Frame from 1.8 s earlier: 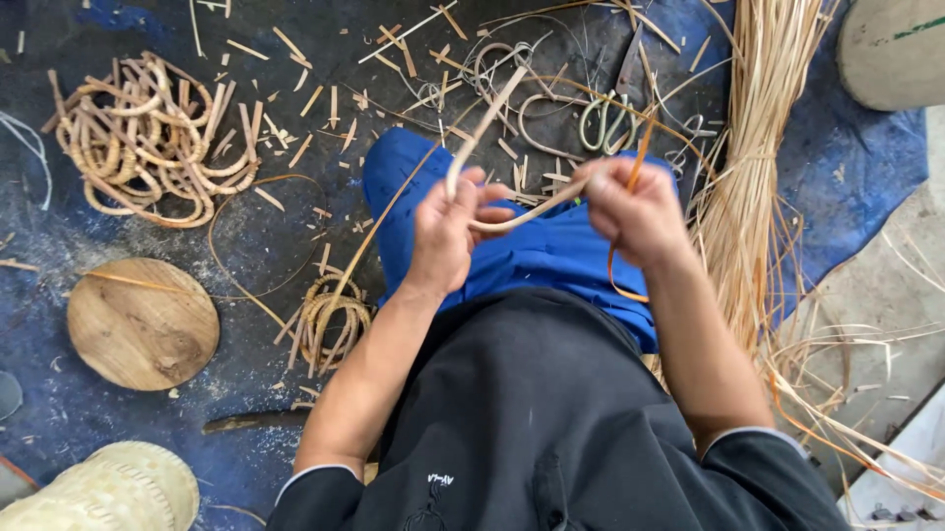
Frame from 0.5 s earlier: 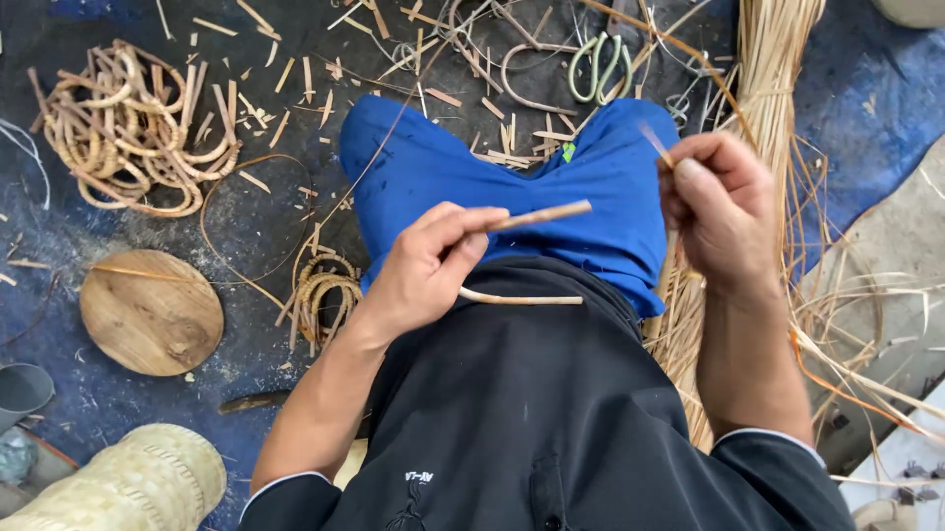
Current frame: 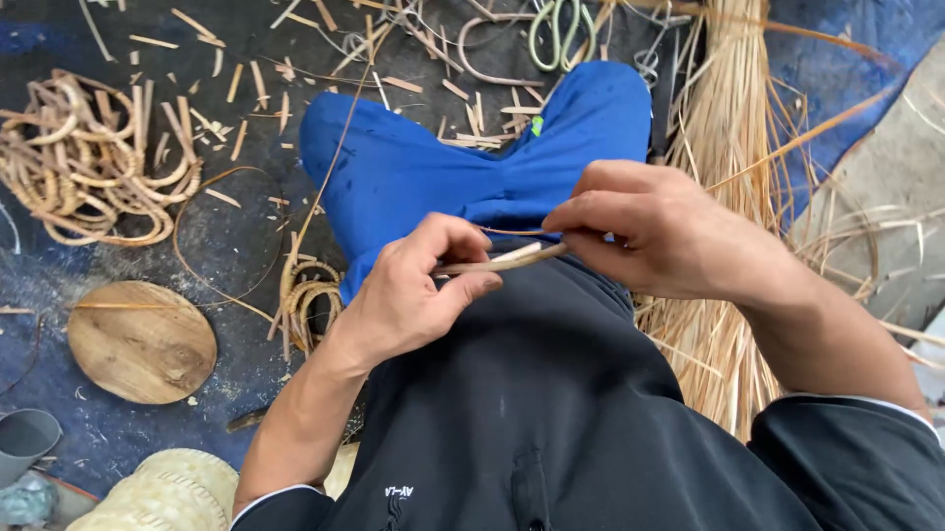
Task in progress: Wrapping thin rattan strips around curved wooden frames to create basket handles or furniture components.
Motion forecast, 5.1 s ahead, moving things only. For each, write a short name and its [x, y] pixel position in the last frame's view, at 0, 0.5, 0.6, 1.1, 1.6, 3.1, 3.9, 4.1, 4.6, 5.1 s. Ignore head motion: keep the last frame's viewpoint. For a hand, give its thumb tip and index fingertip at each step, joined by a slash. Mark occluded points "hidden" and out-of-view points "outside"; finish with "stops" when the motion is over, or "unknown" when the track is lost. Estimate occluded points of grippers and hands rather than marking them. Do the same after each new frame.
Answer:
U-shaped wooden frame: [480, 267] [504, 288] [508, 292] [515, 300] [522, 293] [537, 219] [541, 222] [563, 243] [533, 213] [530, 206]
thin orange rattan strip: [768, 155] [526, 275] [520, 281] [528, 290] [532, 291] [560, 288] [598, 289] [644, 226] [641, 161] [562, 176]
left hand: [492, 279]/[482, 242] [501, 297]/[503, 261] [499, 299]/[503, 267] [508, 309]/[504, 285] [511, 301]/[519, 276] [524, 220]/[523, 217] [538, 243]/[542, 237] [552, 240]/[551, 235] [512, 217]/[512, 216] [508, 203]/[507, 205]
right hand: [575, 239]/[553, 219] [560, 280]/[541, 266] [557, 288]/[535, 276] [560, 299]/[538, 288] [566, 302]/[546, 285] [538, 253]/[532, 263] [561, 238]/[560, 224] [548, 215]/[549, 218] [729, 158]/[740, 164] [535, 273]/[552, 279]

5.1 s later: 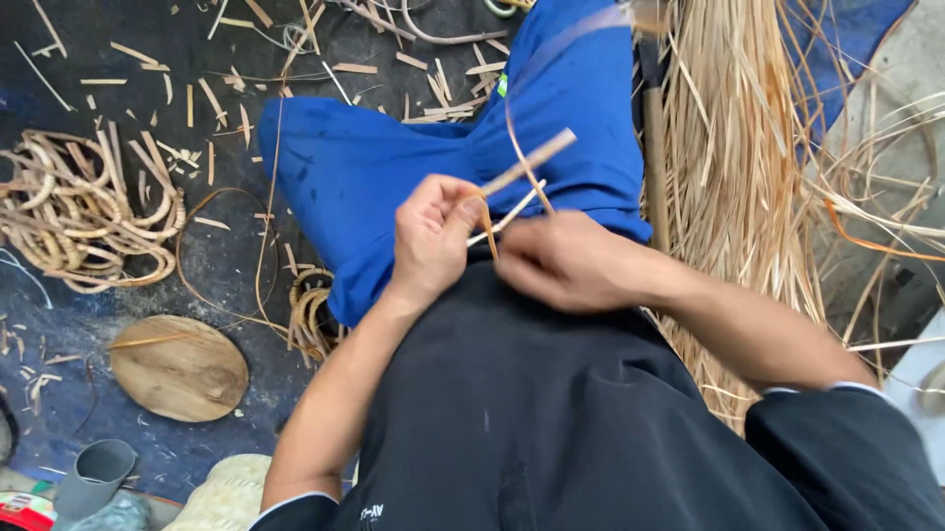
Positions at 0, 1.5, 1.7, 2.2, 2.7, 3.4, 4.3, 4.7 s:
U-shaped wooden frame: [495, 184] [515, 202] [516, 204] [515, 205] [515, 189] [520, 213] [520, 190] [528, 215]
thin orange rattan strip: [520, 148] [585, 178] [587, 159] [588, 120] [515, 193] [585, 125] [545, 258] [591, 192]
left hand: [470, 187]/[471, 188] [501, 201]/[493, 199] [500, 207]/[490, 204] [496, 210]/[500, 197] [504, 194]/[503, 194] [502, 216]/[511, 196] [510, 201]/[512, 194] [513, 224]/[507, 216]
right hand: [504, 262]/[526, 265] [497, 176]/[504, 166] [489, 173]/[505, 182] [540, 176]/[568, 194] [542, 218]/[521, 201] [500, 188]/[521, 201] [561, 212]/[550, 200] [520, 199]/[520, 188]

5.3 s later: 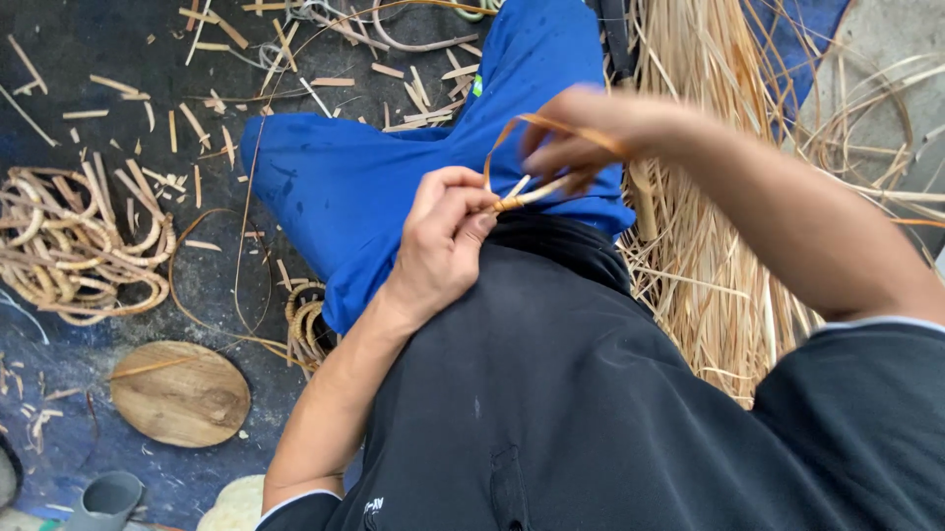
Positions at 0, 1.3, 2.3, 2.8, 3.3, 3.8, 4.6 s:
U-shaped wooden frame: [505, 204] [488, 198] [501, 182] [511, 197] [493, 201] [498, 186] [502, 186]
thin orange rattan strip: [554, 124] [455, 178] [520, 241] [517, 244] [520, 246] [514, 219] [532, 250]
left hand: [490, 211]/[494, 200] [471, 199]/[480, 183] [489, 192]/[489, 185] [488, 204]/[489, 199] [478, 201]/[489, 190] [477, 196]/[480, 184] [488, 199]/[489, 189]
right hand: [533, 154]/[538, 161] [487, 161]/[499, 154] [527, 237]/[509, 201] [482, 174]/[490, 165] [486, 188]/[492, 170] [483, 158]/[494, 148] [586, 223]/[577, 200]

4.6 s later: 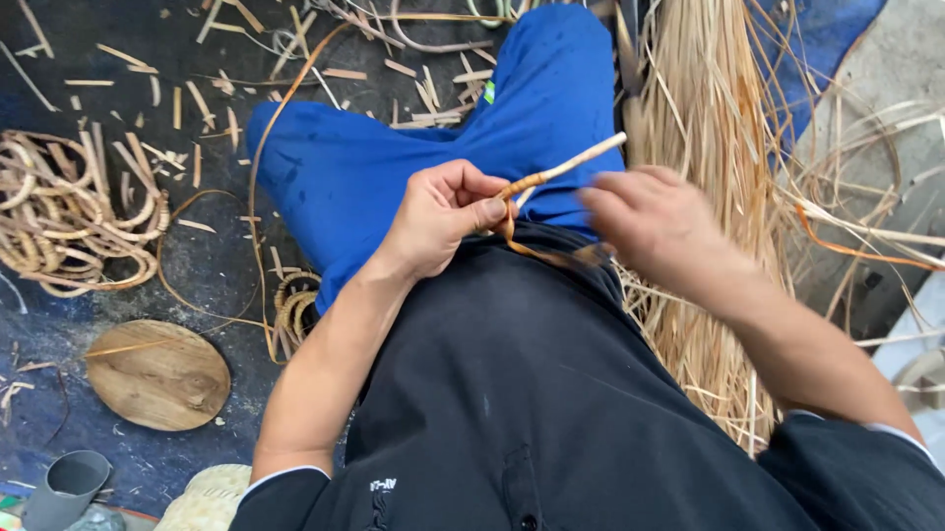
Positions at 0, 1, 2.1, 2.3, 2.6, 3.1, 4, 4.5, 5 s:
U-shaped wooden frame: [514, 189] [533, 195] [486, 173] [513, 170] [525, 171] [590, 165] [506, 215] [538, 191] [534, 192]
thin orange rattan strip: [539, 254] [552, 242] [543, 250] [530, 235] [600, 173] [633, 99] [565, 95] [501, 292] [472, 197]
left hand: [499, 201]/[500, 191] [516, 205]/[525, 187] [473, 181]/[477, 171] [498, 180]/[500, 170] [514, 183]/[515, 174] [528, 199]/[531, 192] [510, 187]/[507, 180] [516, 198]/[522, 187] [522, 210]/[516, 201]
right hand: [593, 231]/[586, 208] [507, 166]/[525, 187] [607, 263]/[594, 255] [538, 268]/[534, 217] [547, 250]/[549, 232] [542, 244]/[522, 221] [527, 211]/[538, 199] [529, 232]/[539, 223] [504, 160]/[525, 155]

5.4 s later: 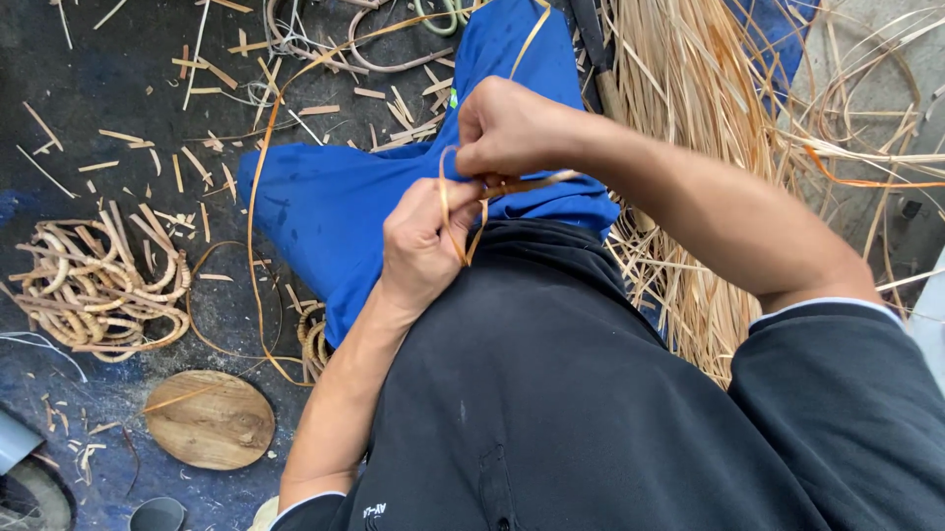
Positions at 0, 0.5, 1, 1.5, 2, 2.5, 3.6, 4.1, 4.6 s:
U-shaped wooden frame: [496, 189] [458, 171] [454, 186] [502, 210] [500, 257] [462, 282] outside [297, 211] [329, 224]
thin orange rattan strip: [446, 207] [533, 103] [541, 211] [573, 96] [462, 114] [350, 161] [400, 204] [416, 236] [467, 179]
left hand: [477, 201]/[473, 189] [446, 180]/[441, 174] [446, 202]/[446, 196] [490, 233]/[485, 226] [495, 306]/[496, 278] [469, 333]/[448, 327] [72, 377]/[16, 392] [315, 270]/[290, 262] [349, 281]/[324, 269]
right hand: [465, 164]/[479, 159] [500, 217]/[500, 199] [626, 180]/[624, 164] [510, 238]/[502, 221] [506, 306]/[506, 298] [470, 351]/[477, 342] [697, 73]/[695, 46] [508, 275]/[471, 160] [387, 247]/[381, 237]

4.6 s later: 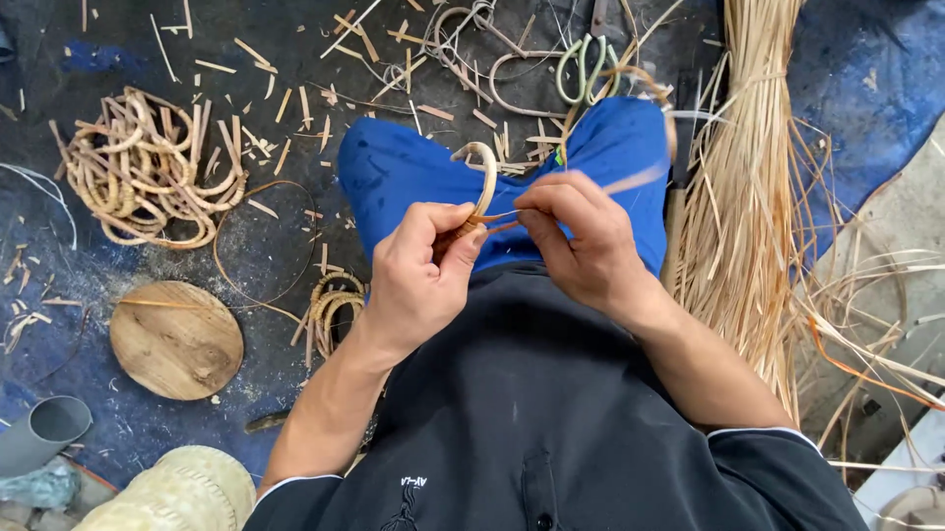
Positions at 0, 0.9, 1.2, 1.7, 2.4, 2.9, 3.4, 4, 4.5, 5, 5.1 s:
U-shaped wooden frame: [489, 177] [498, 193] [496, 213] [506, 226] [529, 228] [510, 158] [534, 206] [513, 164] [495, 137] [526, 197] [521, 205]
thin orange rattan strip: [620, 184] [461, 252] [480, 251] [509, 257] [589, 202] [487, 217] [383, 245] [504, 213] [482, 177] [498, 132] [493, 160]
left hand: [477, 230]/[464, 211] [423, 224]/[430, 207] [433, 233]/[443, 222] [480, 243]/[483, 224] [494, 233]/[500, 218] [450, 186]/[454, 165] [482, 223]/[490, 211] [467, 186]/[472, 171] [444, 185]/[444, 164] [484, 208]/[487, 199] [485, 213]/[487, 205]
right hand: [523, 214]/[521, 205] [487, 294]/[473, 302] [505, 271]/[500, 274] [536, 290]/[530, 292] [551, 293]/[542, 270] [511, 269]/[500, 265] [522, 183]/[528, 185] [539, 269]/[525, 265] [513, 184]/[506, 183] [509, 70]/[506, 67] [526, 115]/[511, 111]

